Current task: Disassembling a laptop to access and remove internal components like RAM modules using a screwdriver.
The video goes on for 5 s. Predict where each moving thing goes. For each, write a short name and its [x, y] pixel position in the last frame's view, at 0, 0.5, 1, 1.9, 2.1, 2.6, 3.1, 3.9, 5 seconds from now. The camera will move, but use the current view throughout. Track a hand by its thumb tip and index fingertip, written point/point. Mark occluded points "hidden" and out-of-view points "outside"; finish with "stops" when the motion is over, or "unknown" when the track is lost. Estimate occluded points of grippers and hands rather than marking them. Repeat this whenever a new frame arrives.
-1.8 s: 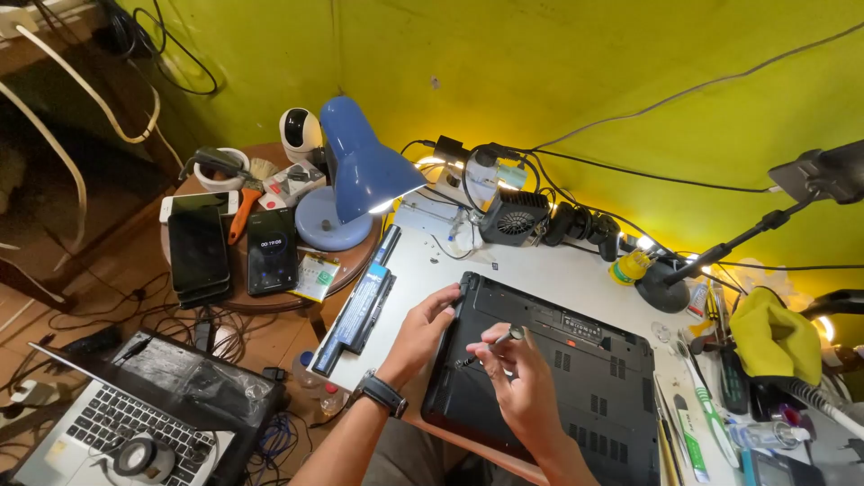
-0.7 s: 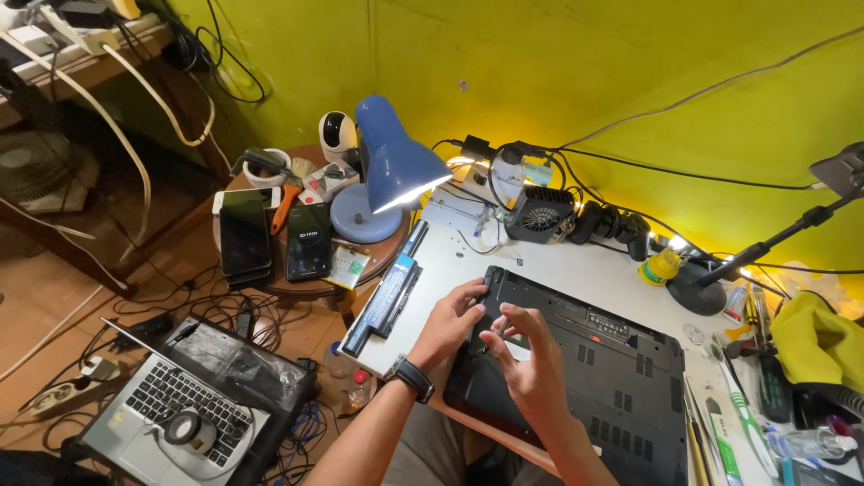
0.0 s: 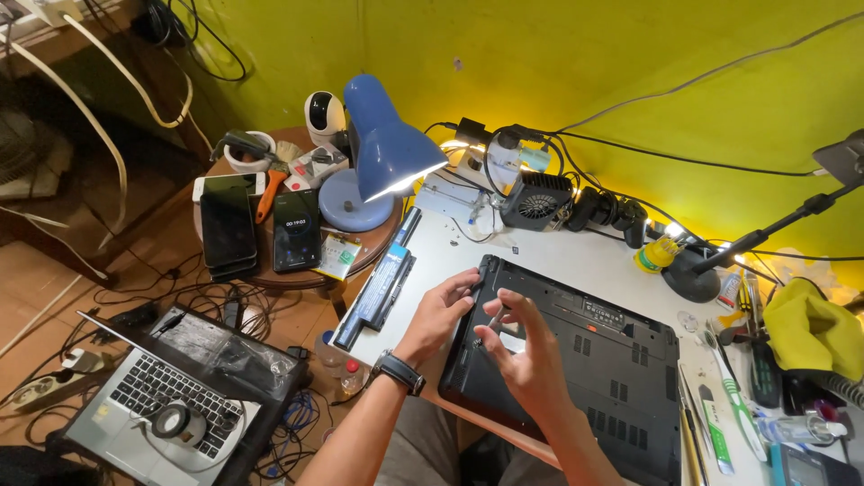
left hand: [470, 301]/[483, 277] [471, 299]/[481, 275] [471, 296]/[478, 271] [467, 294]/[478, 273] [468, 294]/[478, 272] [467, 292]/[478, 272] [471, 324]/[496, 312] [461, 345]/[467, 324] [467, 340]/[480, 330]
right hand: [482, 332]/[497, 297] [492, 331]/[501, 294] [498, 330]/[501, 289] [495, 329]/[500, 285] [489, 330]/[494, 294] [491, 330]/[495, 294] [501, 325]/[513, 282] [491, 329]/[510, 288] [506, 326]/[526, 278]

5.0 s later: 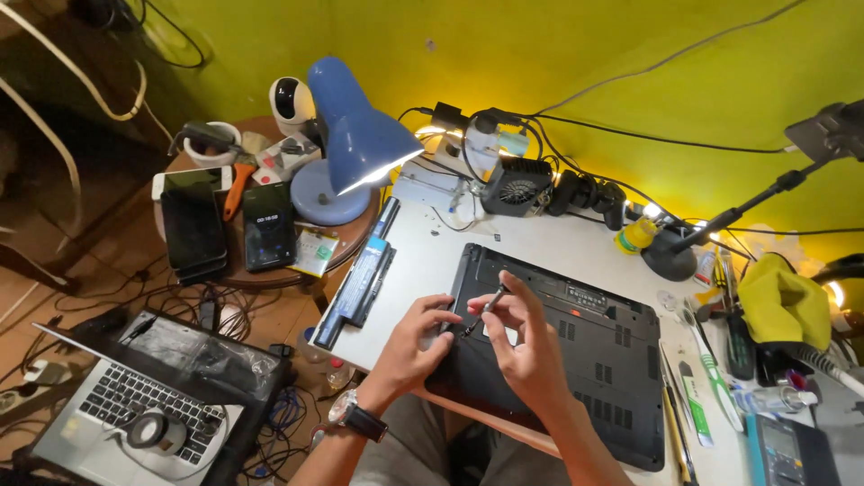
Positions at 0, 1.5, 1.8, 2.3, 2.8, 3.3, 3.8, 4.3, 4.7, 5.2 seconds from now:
silver precision screwdriver: [486, 309] [570, 314] [584, 328] [701, 362] [696, 386] [693, 369] [620, 395] [577, 399] [574, 405] [557, 402]
left hand: [449, 334]/[462, 322] [428, 222]/[431, 218] [460, 278]/[459, 266] [438, 300]/[454, 280] [445, 311]/[465, 313] [450, 318]/[472, 325] [443, 299]/[452, 277] [447, 296]/[457, 280] [448, 300]/[458, 286] [451, 309]/[458, 292]
right hand: [487, 318]/[506, 269] [582, 310]/[629, 290] [602, 318]/[645, 309] [708, 356]/[736, 360] [690, 373]/[698, 364] [689, 382]/[702, 365] [612, 409]/[669, 367] [568, 414]/[602, 379] [563, 417]/[602, 385] [538, 409]/[575, 384]

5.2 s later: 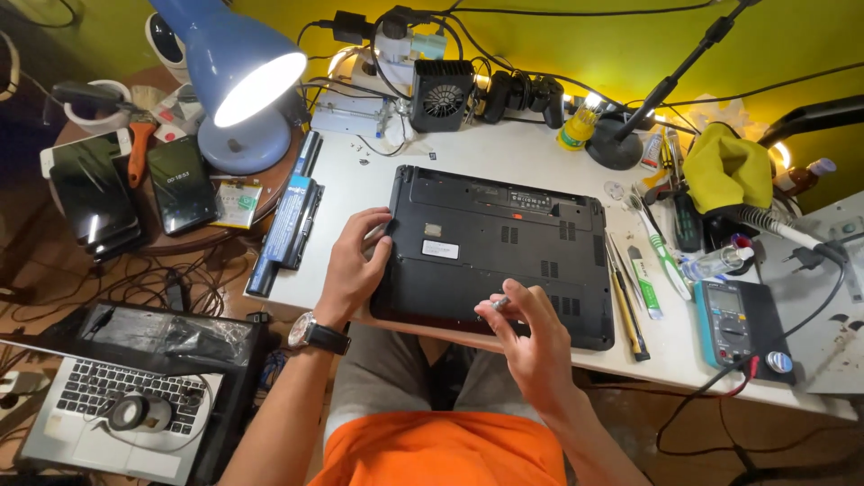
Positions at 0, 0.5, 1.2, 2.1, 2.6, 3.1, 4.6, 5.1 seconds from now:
silver precision screwdriver: [497, 304] [493, 311] [506, 301] [489, 321] [493, 313] [501, 308] [524, 279] [454, 207]
left hand: [387, 237]/[392, 218] [390, 236]/[394, 218] [393, 237]/[396, 220] [382, 239]/[392, 227] [382, 240]/[392, 228] [382, 239]/[389, 224] [432, 296]/[434, 280] [409, 245]/[409, 238]
right hand: [483, 316]/[507, 282] [484, 317]/[491, 281] [485, 310]/[493, 274] [483, 323]/[510, 286] [504, 313]/[512, 273] [496, 309]/[519, 271] [543, 276]/[594, 232] [480, 214]/[523, 172]

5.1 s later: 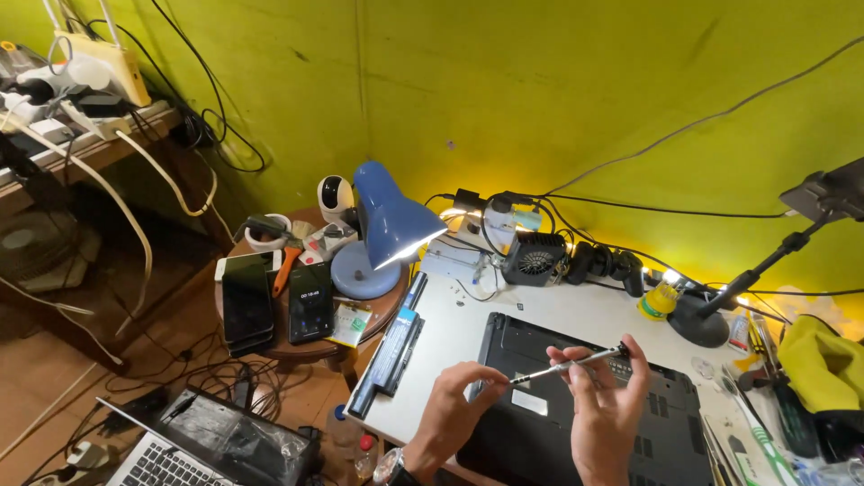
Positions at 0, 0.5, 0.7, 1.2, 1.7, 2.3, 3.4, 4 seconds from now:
silver precision screwdriver: [567, 364] [562, 355] [561, 352] [563, 351] [616, 412] [727, 445] [745, 471] [745, 471]
left hand: [506, 388]/[507, 382] [446, 296]/[452, 301] [435, 305]/[449, 292] [444, 294]/[446, 288] [509, 416]/[514, 397] [567, 442]/[550, 425] [556, 409]/[548, 409] outside/[511, 409]
right hand: [580, 371]/[622, 339] [575, 357]/[617, 339] [574, 358]/[614, 338] [577, 358]/[614, 338] [617, 392]/[640, 375] [720, 446]/[725, 436] outside/[564, 426] outside/[554, 424]

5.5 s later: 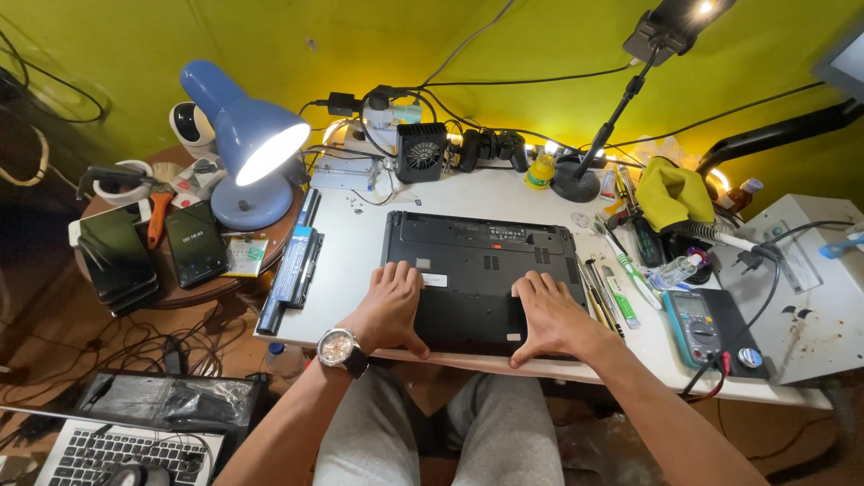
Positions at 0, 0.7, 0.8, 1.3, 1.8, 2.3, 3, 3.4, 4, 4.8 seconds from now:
black laptop access cover: [475, 321] [477, 319] [480, 318] [475, 282] [475, 264] [477, 259] [471, 246] stops
left hand: [424, 361]/[416, 295] [432, 354]/[424, 287] [432, 351]/[427, 283] [425, 302]/[403, 232] [394, 263]/[401, 258] [389, 251]/[393, 242] [398, 258]/[388, 236] [397, 254]/[380, 227] [395, 255]/[392, 236] [402, 251]/[400, 230]
right hand: [513, 369]/[517, 300] [524, 362]/[536, 298] [528, 361]/[537, 299] [535, 318]/[530, 276] [563, 278]/[557, 264] [566, 275]/[558, 259] [543, 267]/[554, 247] [559, 262]/[556, 244] [574, 258]/[570, 244] [575, 261]/[572, 248]

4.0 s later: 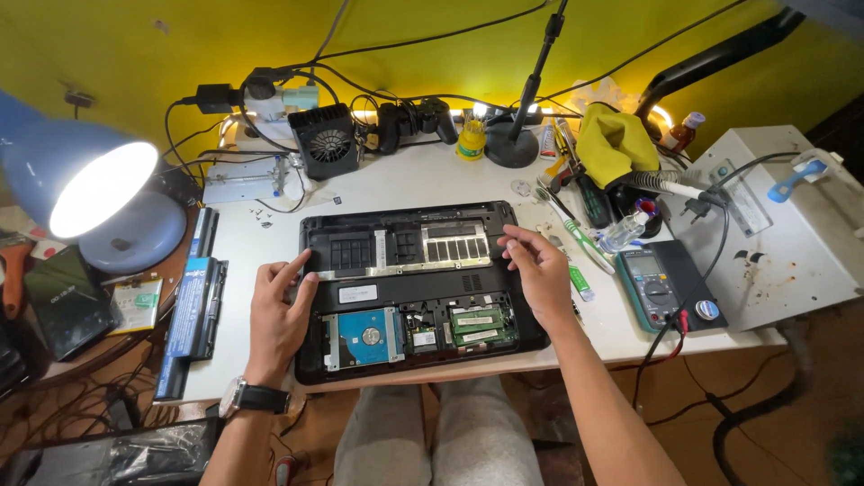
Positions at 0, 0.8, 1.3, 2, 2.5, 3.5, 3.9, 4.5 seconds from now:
green RAM module: [475, 320] [475, 320] [475, 320] [475, 320] [473, 319] [475, 322] [478, 327] [483, 304]
left hand: [310, 275]/[305, 251] [312, 272]/[308, 246] [311, 272]/[305, 247] [457, 324]/[424, 275] [447, 328]/[427, 280] [453, 333]/[451, 335] [454, 336]/[456, 334] [450, 317]/[453, 297]
right hand: [511, 245]/[505, 228] [513, 246]/[508, 231] [507, 246]/[508, 229] [498, 318]/[505, 275] [503, 318]/[505, 277] [507, 335]/[499, 324] [509, 343]/[501, 332] [522, 299]/[513, 287]

